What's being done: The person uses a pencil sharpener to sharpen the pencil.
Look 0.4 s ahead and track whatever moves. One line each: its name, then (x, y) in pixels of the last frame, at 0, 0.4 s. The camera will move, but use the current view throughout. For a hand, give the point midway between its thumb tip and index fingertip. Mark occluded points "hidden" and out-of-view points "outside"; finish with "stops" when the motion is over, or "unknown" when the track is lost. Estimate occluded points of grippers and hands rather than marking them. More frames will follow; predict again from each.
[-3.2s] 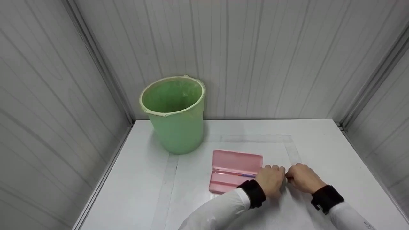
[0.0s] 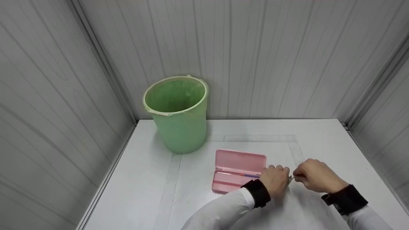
right hand: (295, 180) (291, 173)

